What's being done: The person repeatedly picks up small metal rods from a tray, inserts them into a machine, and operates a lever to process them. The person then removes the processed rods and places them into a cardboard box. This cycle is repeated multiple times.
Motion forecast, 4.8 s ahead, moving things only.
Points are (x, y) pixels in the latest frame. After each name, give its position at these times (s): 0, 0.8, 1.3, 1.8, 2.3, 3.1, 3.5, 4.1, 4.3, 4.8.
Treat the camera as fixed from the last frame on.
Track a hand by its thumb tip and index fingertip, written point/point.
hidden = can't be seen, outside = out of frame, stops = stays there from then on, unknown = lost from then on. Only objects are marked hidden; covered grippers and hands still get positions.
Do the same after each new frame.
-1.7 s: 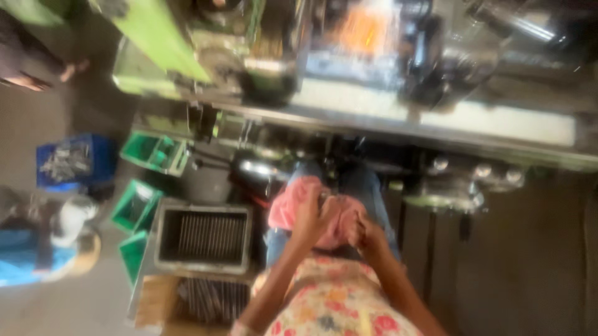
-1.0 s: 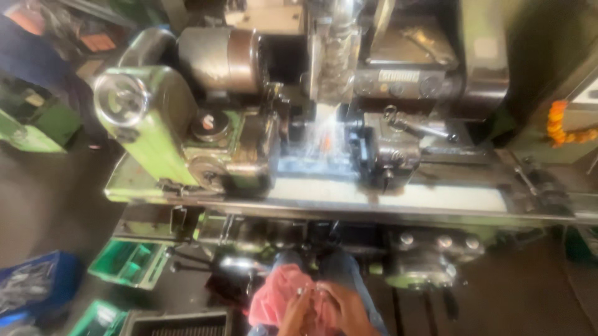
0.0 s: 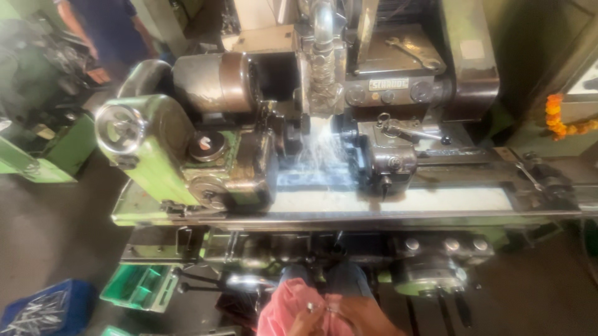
chrome tailstock lever with black knob: (416, 133) (416, 133) (416, 133) (416, 133) (416, 133) (424, 133) (421, 139) (429, 133) stops
small metal wrench: hidden (335, 296) (335, 271) (350, 265) hidden hidden hidden hidden hidden hidden
small metal rod: hidden hidden hidden (327, 134) (327, 134) (327, 134) (333, 153) (330, 149) (330, 150) (326, 146)
small metal rod: (311, 308) (318, 295) (314, 274) (321, 269) (323, 272) (332, 138) (332, 156) (324, 140) (325, 141) (322, 138)
left hand: (325, 296)/(326, 299) (331, 298)/(334, 300) (324, 275)/(323, 275) (331, 259)/(327, 278) (328, 238)/(324, 257) (325, 127)/(325, 126) (327, 137)/(322, 131) (327, 145)/(313, 138) (324, 145)/(317, 145) (328, 148)/(316, 140)
right hand: (337, 309)/(327, 302) (340, 300)/(344, 295) (331, 273)/(349, 279) (348, 264)/(356, 270) (406, 226)/(408, 226) (447, 149)/(458, 146) (446, 161)/(455, 157) (449, 145)/(458, 142) (449, 144)/(457, 136) (454, 145)/(461, 140)

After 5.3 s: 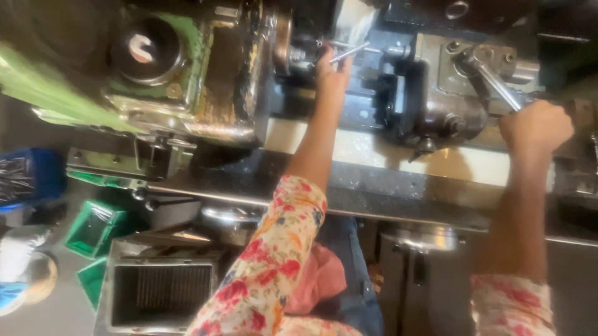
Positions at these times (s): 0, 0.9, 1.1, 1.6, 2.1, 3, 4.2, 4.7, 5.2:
chrome tailstock lever with black knob: (497, 84) (496, 88) (495, 87) (517, 96) stops
small metal wrench: hidden hidden hidden hidden hidden hidden (318, 288) (388, 270) (366, 277)
small metal rod: (348, 53) (345, 53) (345, 53) (300, 115) (245, 189) (294, 308) (295, 330) (176, 280) hidden
left hand: (351, 49)/(332, 40) (349, 45)/(328, 37) (349, 42)/(325, 35) (348, 20)/(326, 18) (263, 187)/(265, 187) (311, 298)/(302, 294) (292, 283)/(312, 300) (177, 271)/(174, 269) (204, 285)/(183, 277)
right hand: (516, 119)/(530, 118) (515, 121)/(531, 122) (516, 120)/(528, 119) (451, 190)/(462, 175) (410, 190)/(413, 187) (322, 267)/(315, 270) (317, 289)/(320, 283) (391, 277)/(399, 274) (370, 277)/(373, 277)

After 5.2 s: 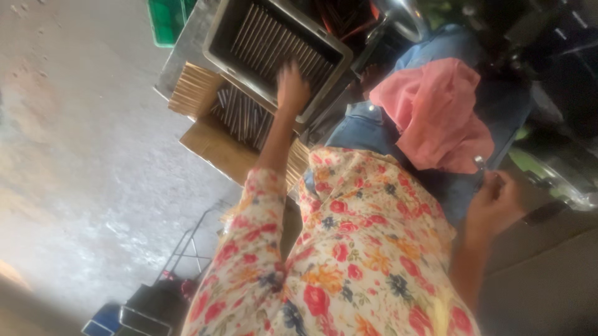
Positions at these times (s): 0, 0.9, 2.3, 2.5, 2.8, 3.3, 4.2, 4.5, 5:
small metal wrench: (485, 171) (473, 170) hidden hidden hidden hidden (492, 141) (494, 138) (529, 162)
small metal rod: hidden hidden (460, 139) (463, 117) (431, 90) (434, 86) (435, 111) (446, 121) (449, 150)
left hand: (304, 71)/(288, 47) (281, 109)/(273, 103) (445, 149)/(461, 143) (455, 129)/(467, 117) (445, 101)/(445, 100) (447, 91)/(456, 80) (449, 115)/(441, 120) (470, 118)/(450, 129) (494, 129)/(476, 133)
right hand: (492, 174)/(492, 176) (474, 172)/(477, 176) (460, 131)/(452, 151) (464, 127)/(455, 143) (448, 122)/(467, 108) (457, 113)/(470, 102) (485, 143)/(509, 139) (486, 151)/(499, 152) (515, 159)/(551, 174)

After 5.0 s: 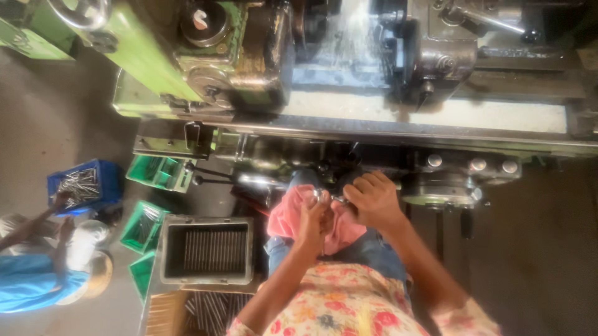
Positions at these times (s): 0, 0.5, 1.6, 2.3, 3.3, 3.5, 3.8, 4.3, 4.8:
chrome tailstock lever with black knob: (493, 23) (493, 23) (471, 13) (486, 11) stops
small metal rod: hidden hidden hidden (358, 16) (361, 39) (364, 36) (363, 38) (357, 33) (356, 25)
small metal rod: (320, 224) (328, 202) (318, 184) (371, 42) (358, 29) (362, 28) (363, 28) (357, 24) (358, 16)
left hand: (329, 197)/(323, 205) (337, 195)/(333, 205) (315, 165)/(322, 155) (349, 6)/(348, 8) (347, 11)/(349, 8) (353, 11)/(350, 9) (344, 14)/(345, 13) (342, 14)/(346, 14) (360, 17)/(338, 12)
right hand: (335, 203)/(353, 196) (351, 205)/(355, 199) (495, 24)/(509, 34) (503, 38)/(521, 32) (512, 41)/(524, 39) (513, 38)/(525, 34) (513, 39)/(526, 32) (513, 36)/(529, 25) (515, 37)/(528, 32)

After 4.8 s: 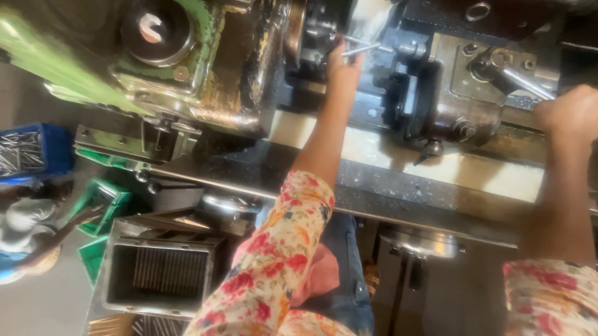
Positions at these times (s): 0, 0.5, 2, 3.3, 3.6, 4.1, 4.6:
chrome tailstock lever with black knob: (525, 82) (509, 94) (534, 102) stops
small metal rod: (360, 50) (357, 48) (230, 128) (279, 290) (283, 302) (262, 288) (281, 319)
left hand: (366, 40)/(341, 26) (362, 41)/(341, 30) (252, 135)/(234, 110) (299, 280)/(293, 285) (300, 287)/(287, 293) (279, 273)/(281, 274) (273, 260)/(285, 266)
right hand: (540, 105)/(556, 103) (526, 129)/(540, 128) (406, 215)/(407, 212) (322, 275)/(312, 283) (321, 278)/(317, 291) (286, 283)/(295, 283) (277, 284)/(287, 276)

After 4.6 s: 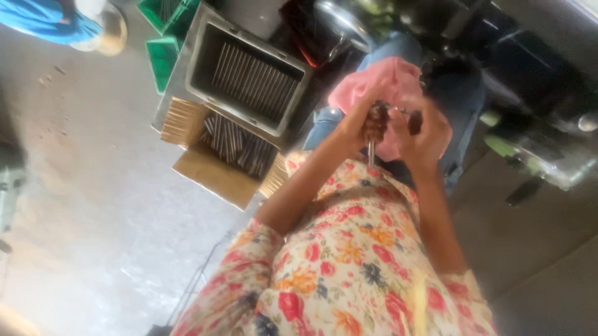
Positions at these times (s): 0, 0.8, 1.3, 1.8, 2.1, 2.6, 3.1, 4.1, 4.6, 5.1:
small metal wrench: (404, 111) (467, 165) (443, 149) (445, 156) (443, 157) (439, 151) (430, 132) hidden hidden (384, 110)
small metal rod: (372, 149) (242, 67) hidden hidden hidden hidden hidden hidden hidden hidden
small metal rod: hidden hidden hidden hidden (245, 153) (254, 145) (294, 134) (400, 103) (388, 107) (373, 111)
left hand: (390, 88)/(397, 101) (254, 79)/(239, 56) (241, 113)/(228, 107) (253, 144)/(247, 135) (258, 141)/(243, 125) (253, 135)/(248, 130) (397, 86)/(407, 73) (408, 101)/(412, 96) (383, 150)/(393, 142) (376, 118)/(379, 105)
right hand: (395, 109)/(409, 105) (466, 165)/(476, 166) (446, 151)/(452, 152) (448, 158)/(452, 160) (445, 158)/(451, 161) (441, 152)/(447, 153) (437, 142)/(446, 140) (426, 119)/(430, 114) (402, 135)/(392, 141) (395, 112)/(392, 108)

